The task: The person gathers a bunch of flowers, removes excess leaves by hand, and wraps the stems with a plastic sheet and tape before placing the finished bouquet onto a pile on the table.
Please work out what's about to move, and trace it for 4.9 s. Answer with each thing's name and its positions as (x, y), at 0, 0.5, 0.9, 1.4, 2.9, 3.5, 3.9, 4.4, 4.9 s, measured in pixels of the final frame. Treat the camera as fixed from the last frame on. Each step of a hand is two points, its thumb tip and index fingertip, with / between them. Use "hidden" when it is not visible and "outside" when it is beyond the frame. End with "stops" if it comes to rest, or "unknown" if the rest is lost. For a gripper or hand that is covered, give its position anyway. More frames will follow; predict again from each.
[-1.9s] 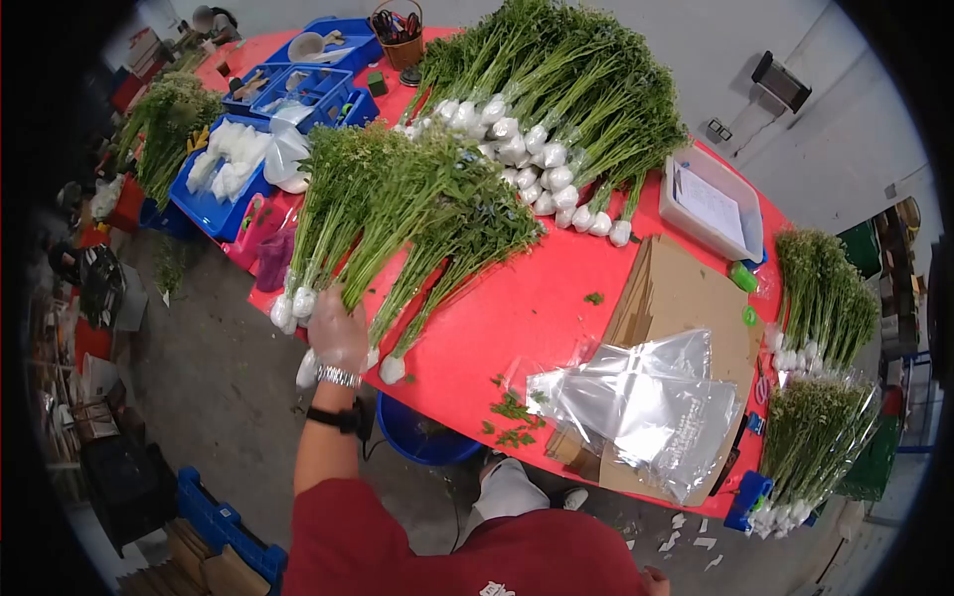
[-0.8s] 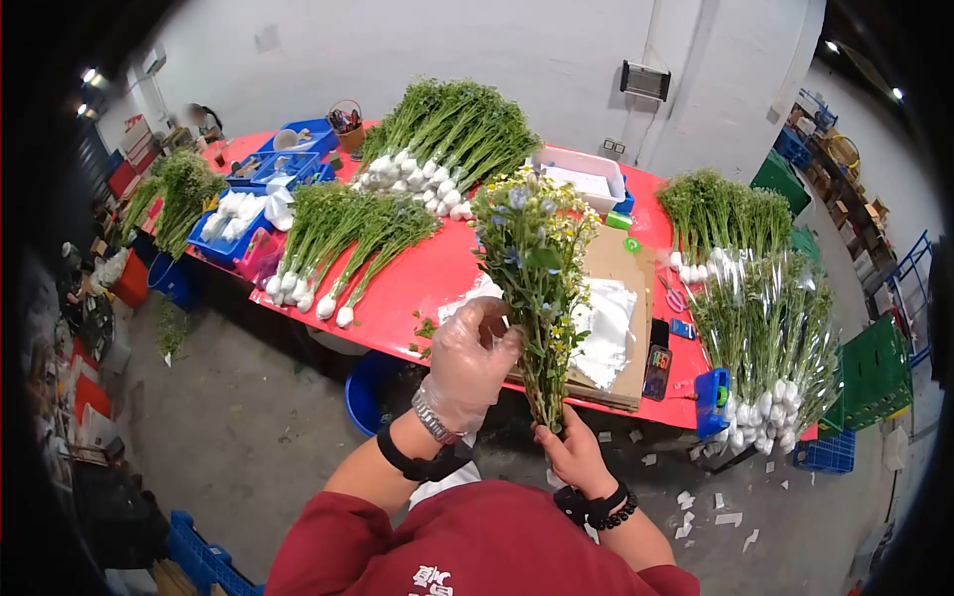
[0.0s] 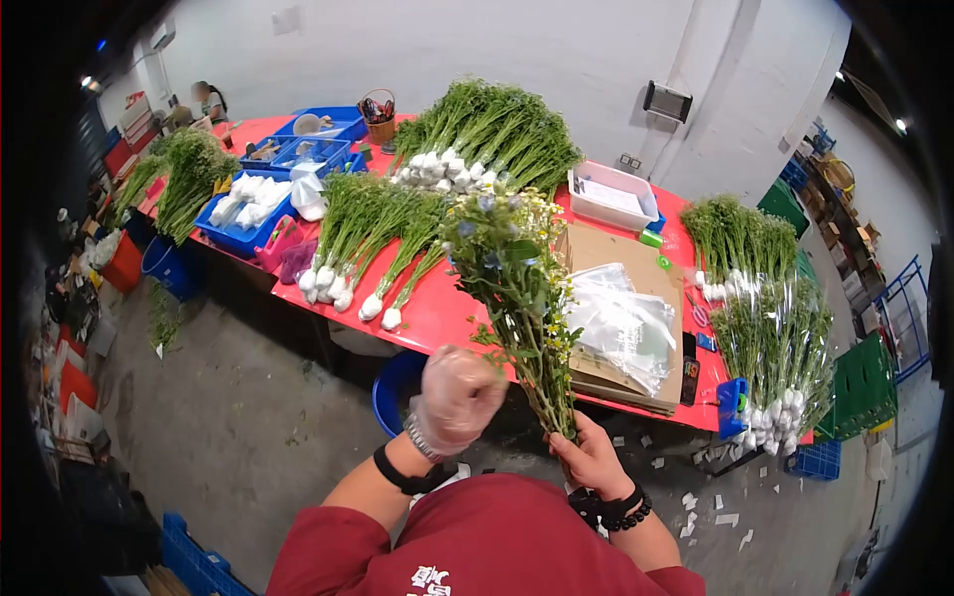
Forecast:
bouquet of white daisies and blue flowers: (525, 298) (479, 319) (464, 327) (431, 333) (354, 359) (335, 376) (332, 372) (335, 362) (360, 367)
left hand: (505, 383)/(504, 386) (422, 389)/(411, 386) (440, 393)/(434, 392) (456, 422)/(475, 389) (395, 409)/(396, 382) (382, 420)/(400, 389) (373, 410)/(403, 381) (362, 400)/(403, 375) (404, 426)/(407, 400)
right hand: (552, 438)/(547, 418) (518, 441)/(536, 419) (506, 445)/(525, 427) (496, 445)/(514, 422) (493, 393)/(501, 392) (400, 392)/(408, 382) (417, 373)/(418, 378) (448, 373)/(446, 354) (447, 406)/(449, 402)

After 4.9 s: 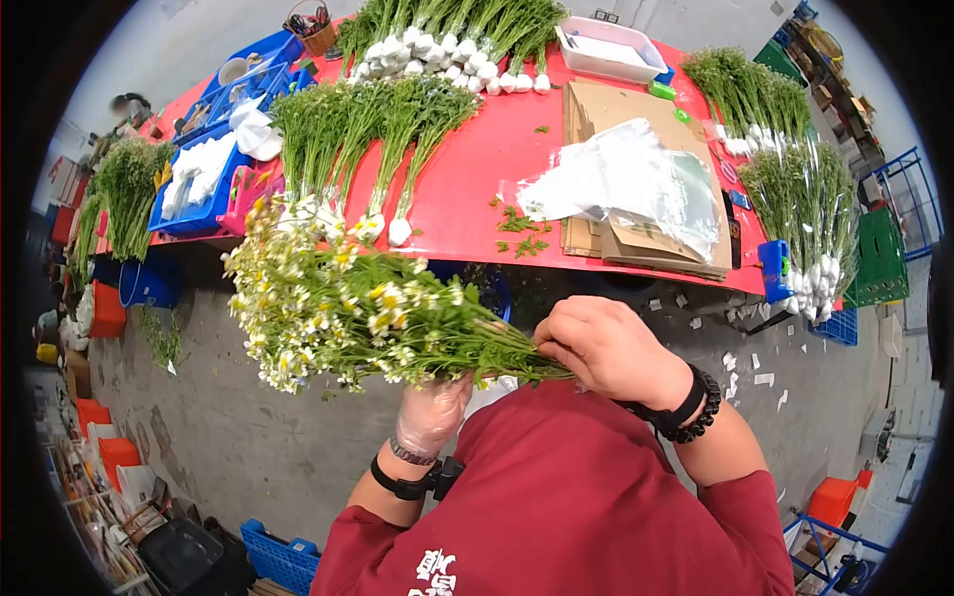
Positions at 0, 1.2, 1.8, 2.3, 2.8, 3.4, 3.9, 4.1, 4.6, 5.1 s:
bouquet of white daisies and blue flowers: (395, 320) (397, 310) (391, 310) (386, 303) (433, 256) (462, 252) (481, 260) (516, 262) (641, 273) (692, 293)
left hand: (479, 380)/(469, 343) (456, 350)/(461, 322) (462, 356)/(463, 330) (457, 344)/(465, 323) (526, 338)/(527, 314) (557, 346)/(558, 329) (585, 359)/(585, 332) (619, 365)/(620, 335) (725, 376)/(718, 348) (751, 401)/(732, 385)
right hand: (548, 352)/(549, 345) (531, 342)/(529, 320) (517, 353)/(518, 346) (550, 350)/(551, 324) (572, 353)/(557, 356) (595, 360)/(582, 370) (607, 375)/(588, 368) (633, 380)/(611, 365) (716, 387)/(697, 385) (757, 386)/(741, 390)

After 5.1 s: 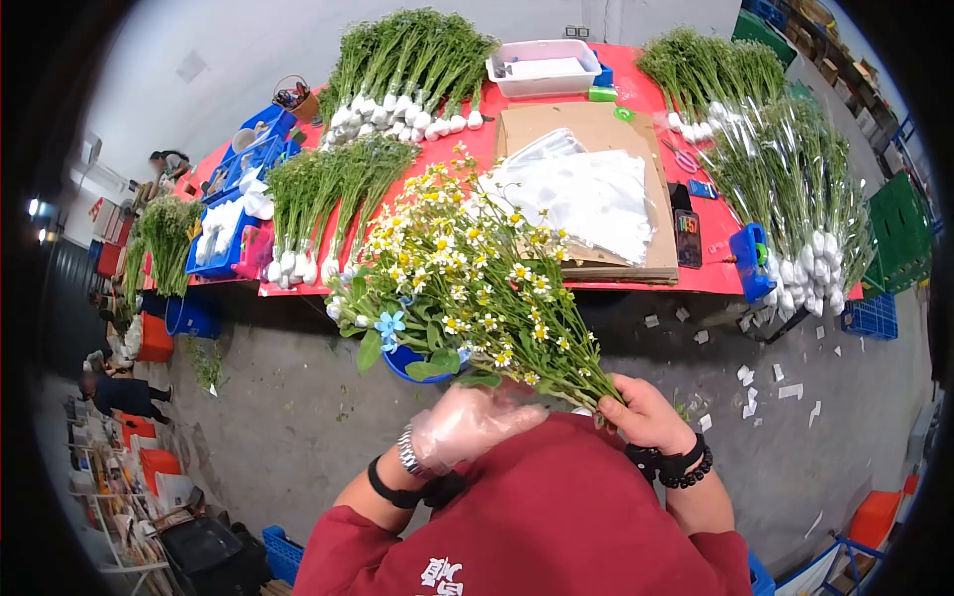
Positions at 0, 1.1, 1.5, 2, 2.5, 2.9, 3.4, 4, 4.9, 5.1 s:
bouquet of white daisies and blue flowers: (480, 295) (580, 356) (578, 370) (563, 352) (538, 326) (518, 308) (505, 310) (525, 305) (512, 326) (503, 320)
left hand: (540, 413)/(533, 393) (577, 378)/(587, 353) (562, 371)/(573, 360) (520, 379)/(527, 372) (515, 346)/(498, 318) (470, 324)/(470, 318) (442, 327)/(444, 322) (334, 317)/(328, 307) (452, 325)/(449, 319) (385, 286)/(376, 286)
right hand: (599, 399)/(592, 404) (653, 434)/(663, 410) (651, 435)/(664, 412) (655, 426)/(668, 405) (640, 404)/(654, 378) (618, 390)/(631, 364) (602, 386)/(615, 362) (616, 386)/(625, 360) (611, 391)/(616, 359) (614, 394)/(619, 362)

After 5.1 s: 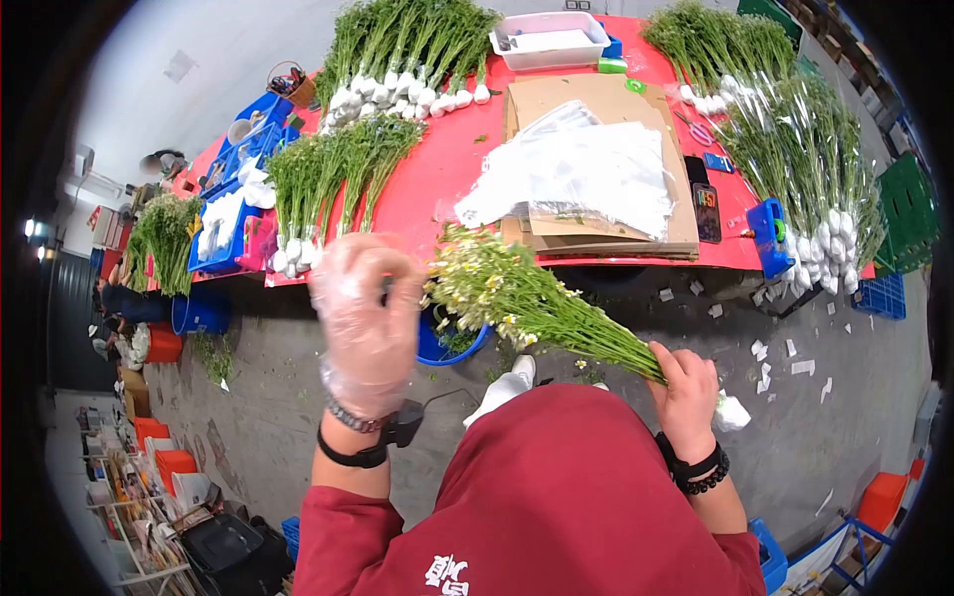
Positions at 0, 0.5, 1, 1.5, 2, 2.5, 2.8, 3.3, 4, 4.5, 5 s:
bouquet of white daisies and blue flowers: (534, 302) (530, 289) (532, 302) (516, 298) (512, 316) (507, 314) (501, 318) (506, 304) (505, 308) (502, 307) (508, 327)
left hand: (413, 275)/(404, 276) (413, 332)/(401, 319) (449, 320)/(443, 296) (490, 394)/(488, 356) (415, 356)/(382, 312) (402, 341)/(383, 332) (340, 312)/(334, 322) (380, 344)/(366, 328) (345, 311)/(341, 316) (345, 319)/(342, 301) (382, 327)/(373, 303)
right hand: (650, 377)/(656, 345) (642, 382)/(651, 351) (638, 388)/(642, 356) (634, 391)/(640, 358) (631, 391)/(639, 357) (628, 387)/(635, 355) (629, 384)/(635, 353) (626, 378)/(633, 346) (625, 379)/(633, 347) (620, 382)/(625, 351) (620, 390)/(622, 356)

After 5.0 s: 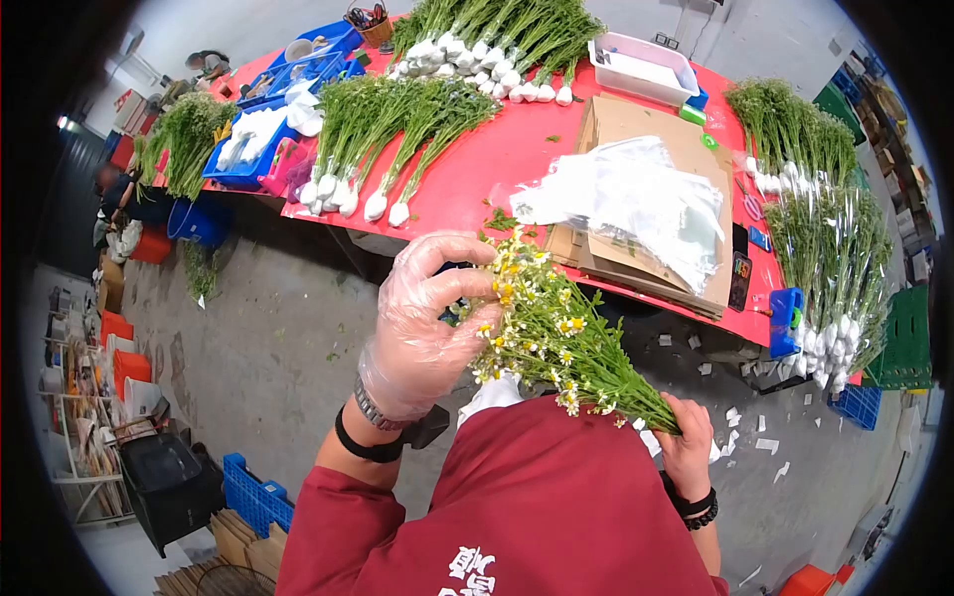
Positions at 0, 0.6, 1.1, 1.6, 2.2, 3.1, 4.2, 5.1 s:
bouquet of white daisies and blue flowers: (563, 340) (639, 256) (650, 299) (584, 325) (572, 297) (603, 225) (608, 232) (601, 243)
left hand: (488, 316)/(496, 289) (603, 402)/(595, 346) (619, 362)/(641, 338) (588, 360)/(606, 333) (591, 371)/(606, 351) (647, 342)/(650, 325) (641, 357)/(645, 329) (643, 303)/(655, 295)
right hand: (651, 427)/(665, 397) (648, 401)/(678, 359) (652, 388)/(654, 357) (663, 393)/(675, 368) (643, 400)/(647, 376) (677, 357)/(676, 338) (660, 366)/(668, 352) (661, 348)/(647, 316)

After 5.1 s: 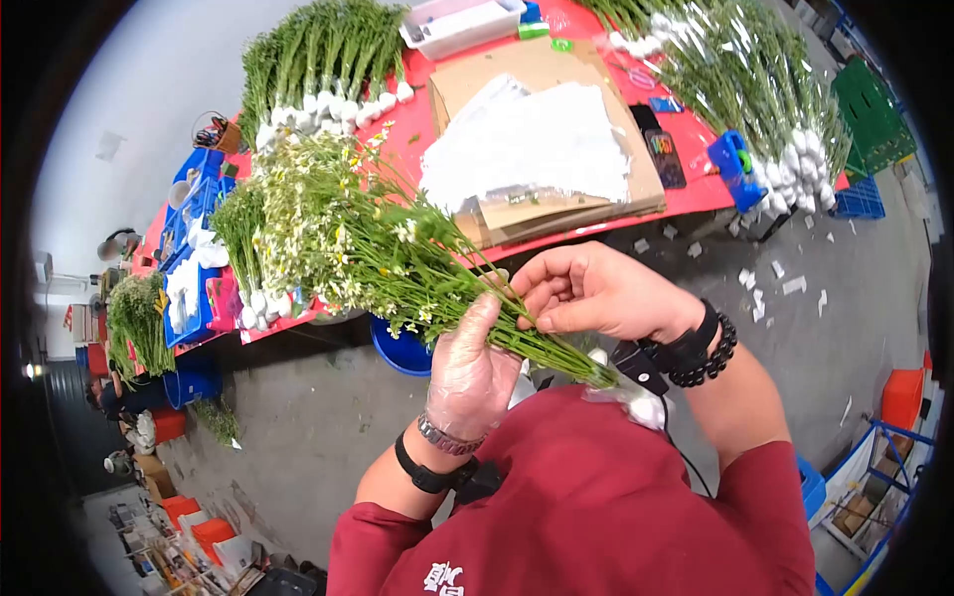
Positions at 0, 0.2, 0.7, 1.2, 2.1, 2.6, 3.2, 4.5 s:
bouquet of white daisies and blue flowers: (410, 265) (419, 276) (380, 234) (414, 262) (418, 301) (390, 327) (424, 292) (424, 294)
left hand: (489, 293)/(508, 270) (465, 298)/(510, 287) (501, 299)/(493, 267) (518, 339)/(519, 285) (513, 343)/(519, 296) (505, 355)/(498, 338) (494, 344)/(498, 332) (481, 373)/(464, 345)
right hand: (542, 324)/(511, 298) (542, 321)/(507, 301) (530, 341)/(516, 312) (607, 432)/(501, 327) (622, 568)/(529, 516) outside/(481, 569) (583, 451)/(529, 371) (525, 398)/(509, 369)

